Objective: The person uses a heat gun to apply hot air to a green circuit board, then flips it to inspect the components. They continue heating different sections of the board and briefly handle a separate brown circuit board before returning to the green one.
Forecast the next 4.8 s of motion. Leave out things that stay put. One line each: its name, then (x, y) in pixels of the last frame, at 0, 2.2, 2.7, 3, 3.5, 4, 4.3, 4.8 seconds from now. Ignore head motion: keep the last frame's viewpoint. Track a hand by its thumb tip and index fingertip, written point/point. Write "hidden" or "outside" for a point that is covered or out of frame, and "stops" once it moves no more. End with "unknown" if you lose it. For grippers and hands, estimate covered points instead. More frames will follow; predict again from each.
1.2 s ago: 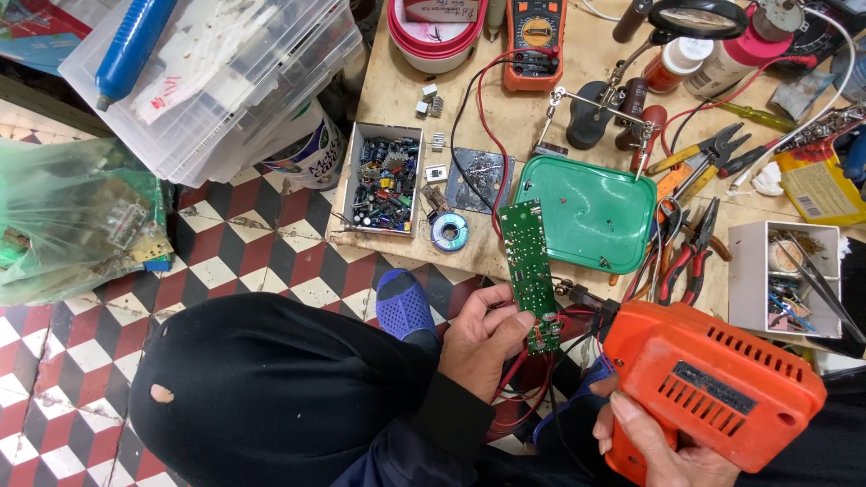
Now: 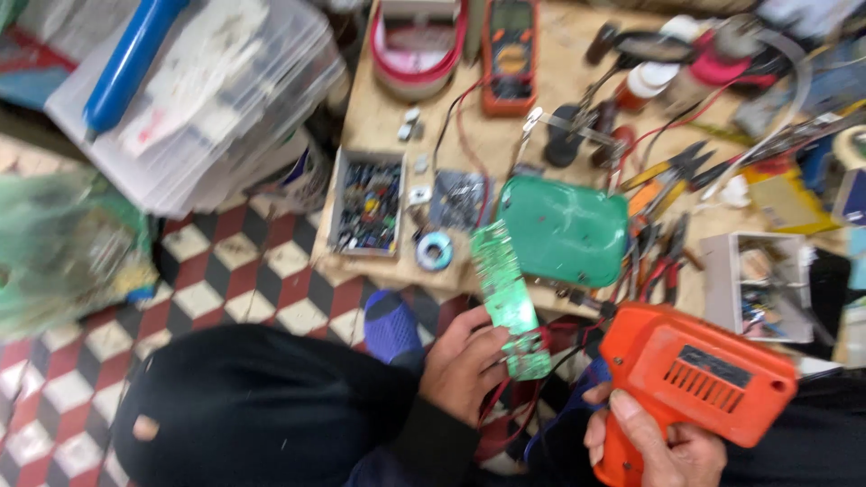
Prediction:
green and brown circuit board: (509, 300) hidden (639, 269) (722, 113) (861, 2) (749, 61) (724, 79) (751, 96)
orange soldering gun: (691, 377) (792, 275) (800, 272) stops
right hand: (619, 391)/(602, 396) (759, 280)/(749, 308) (638, 300)/(639, 238) (715, 154)/(651, 98) outside (778, 104)/(706, 70) (755, 133)/(697, 88) (779, 137)/(710, 91)

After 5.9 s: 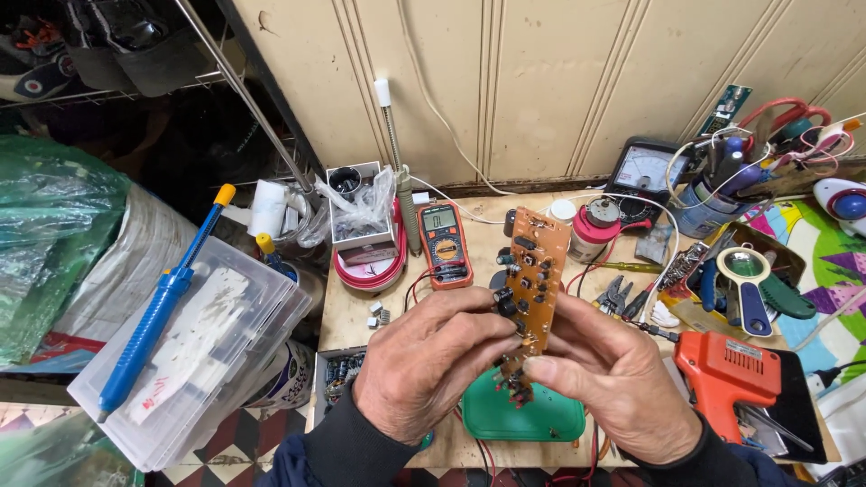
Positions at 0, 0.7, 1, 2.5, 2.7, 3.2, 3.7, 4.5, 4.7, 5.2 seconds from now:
green and brown circuit board: (532, 298) (560, 343) (555, 347) (499, 304) (504, 301) (484, 355) (568, 430) (580, 446) (542, 434) (510, 428)
orange soldering gun: (725, 373) (725, 373) (725, 373) (725, 373) (725, 373) (725, 373) (725, 373) (759, 389) outside outside
left hand: (509, 346)/(509, 326) (506, 357)/(510, 338) (506, 356)/(509, 341) (484, 337)/(494, 333) (480, 330)/(491, 332) (476, 397)/(472, 389) (566, 486)/(556, 453) outside/(552, 462) (549, 485)/(543, 461) (512, 471)/(506, 453)
right hand: (532, 372)/(528, 290) (515, 358)/(528, 298) (513, 358)/(524, 296) (500, 358)/(513, 303) (502, 351)/(518, 300) (493, 407)/(518, 353) outside/(625, 447) (717, 411)/(709, 421) outside/(754, 473) outside

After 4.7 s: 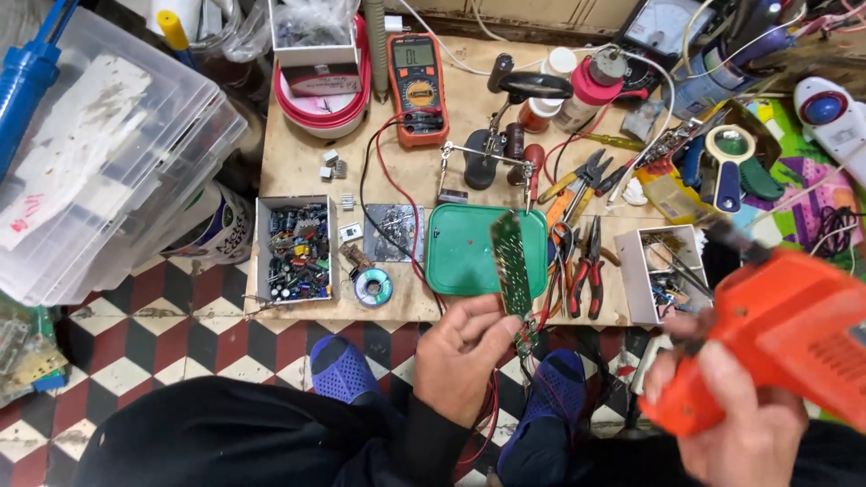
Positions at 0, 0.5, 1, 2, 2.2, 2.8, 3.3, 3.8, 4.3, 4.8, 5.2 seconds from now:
green and brown circuit board: (513, 280) (477, 277) (468, 273) (465, 278) stops
orange soldering gun: (792, 338) (657, 400) (646, 388) (624, 375) stops
left hand: (514, 325)/(508, 306) (476, 315)/(468, 301) (478, 318)/(466, 301) (473, 315)/(463, 301) (474, 315)/(464, 303) (476, 318)/(468, 308) stops
right hand: (708, 349)/(717, 311) (574, 409)/(565, 418) (576, 399)/(563, 406) (566, 393)/(567, 387) (565, 392)/(568, 373) (561, 396)/(562, 389) (558, 397)/(560, 391) (559, 396)/(559, 395) (559, 395)/(561, 388) stops

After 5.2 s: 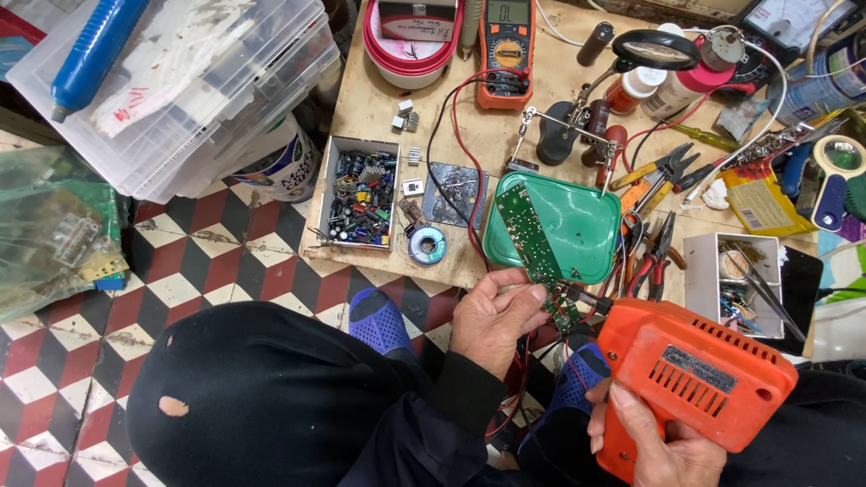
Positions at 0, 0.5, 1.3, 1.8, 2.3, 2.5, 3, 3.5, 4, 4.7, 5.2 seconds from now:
green and brown circuit board: (534, 253) (534, 254) (544, 261) (535, 246) (582, 262) (583, 264) (531, 247) (536, 253) stops
orange soldering gun: (693, 375) (690, 374) (726, 385) (758, 394) (769, 391) (771, 392) (733, 389) (699, 381) stops
right hand: (621, 382)/(622, 375) (618, 382)/(620, 372) (646, 387)/(650, 362) (671, 389)/(666, 371) (686, 386)/(674, 365) (685, 386)/(669, 368) (652, 393)/(645, 378) (624, 389)/(634, 368) (622, 390)/(624, 383) (622, 389)/(617, 387) (623, 390)/(615, 392)

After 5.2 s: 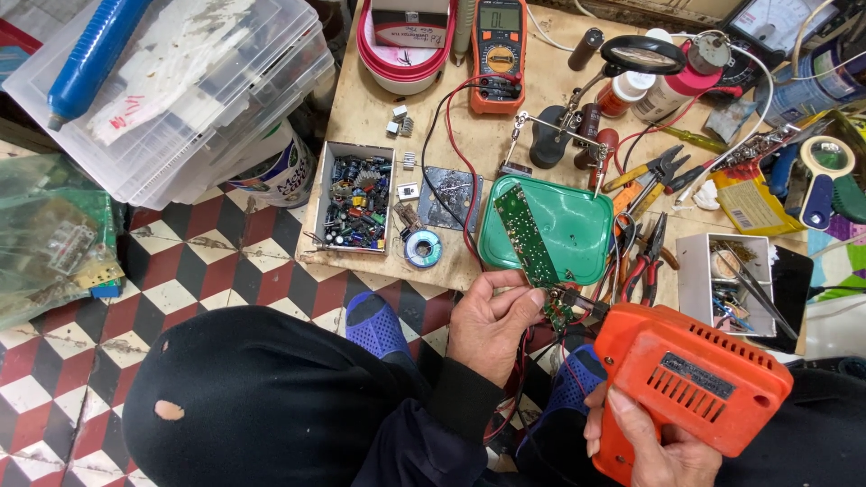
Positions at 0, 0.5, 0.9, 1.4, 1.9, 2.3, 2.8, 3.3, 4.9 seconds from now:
green and brown circuit board: (530, 256) (529, 255) (557, 257) (589, 273) (514, 246) (510, 248) (506, 250) (483, 246) (353, 203)
orange soldering gun: (690, 379) (700, 381) (757, 387) (757, 387) (744, 410) (737, 411) (767, 394) (742, 376) hidden
left hand: (538, 296)/(525, 282) (538, 296)/(525, 283) (542, 302)/(532, 281) (546, 305)/(543, 281) (518, 288)/(503, 272) (513, 288)/(497, 275) (511, 287)/(497, 275) (486, 279)/(473, 271) (485, 270)/(487, 266)
right hand: (618, 388)/(610, 390) (627, 390)/(630, 375) (675, 385)/(662, 363) (678, 381)/(667, 360) (651, 392)/(627, 381) (647, 394)/(628, 374) (681, 382)/(665, 369) (662, 370)/(625, 364) unknown

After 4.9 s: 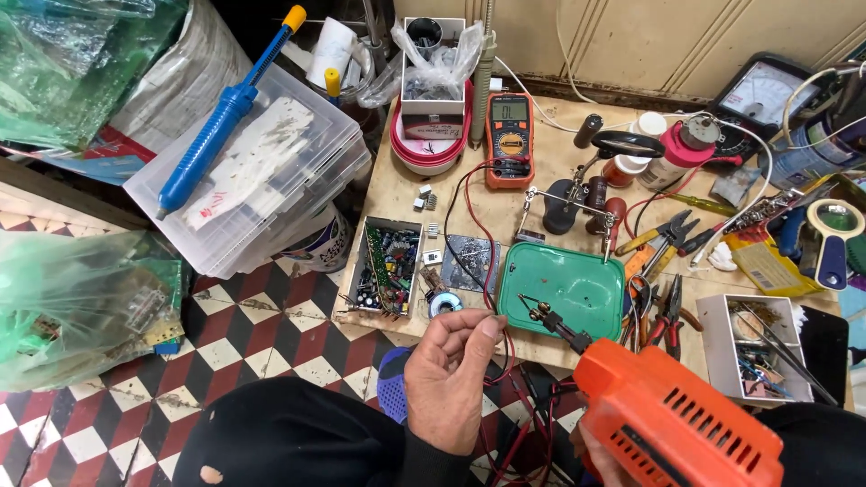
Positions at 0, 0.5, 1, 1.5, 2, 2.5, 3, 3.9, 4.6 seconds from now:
orange soldering gun: hidden hidden (670, 413) (669, 397) (669, 395) (669, 397) (674, 389) (767, 356) (790, 342)
left hand: (490, 324)/(493, 321) (507, 320)/(511, 305) (510, 312)/(510, 299) (510, 309)/(513, 297) (513, 305)/(514, 300) (512, 309)/(513, 300) (501, 306)/(514, 302) (566, 437)/(566, 419) unknown

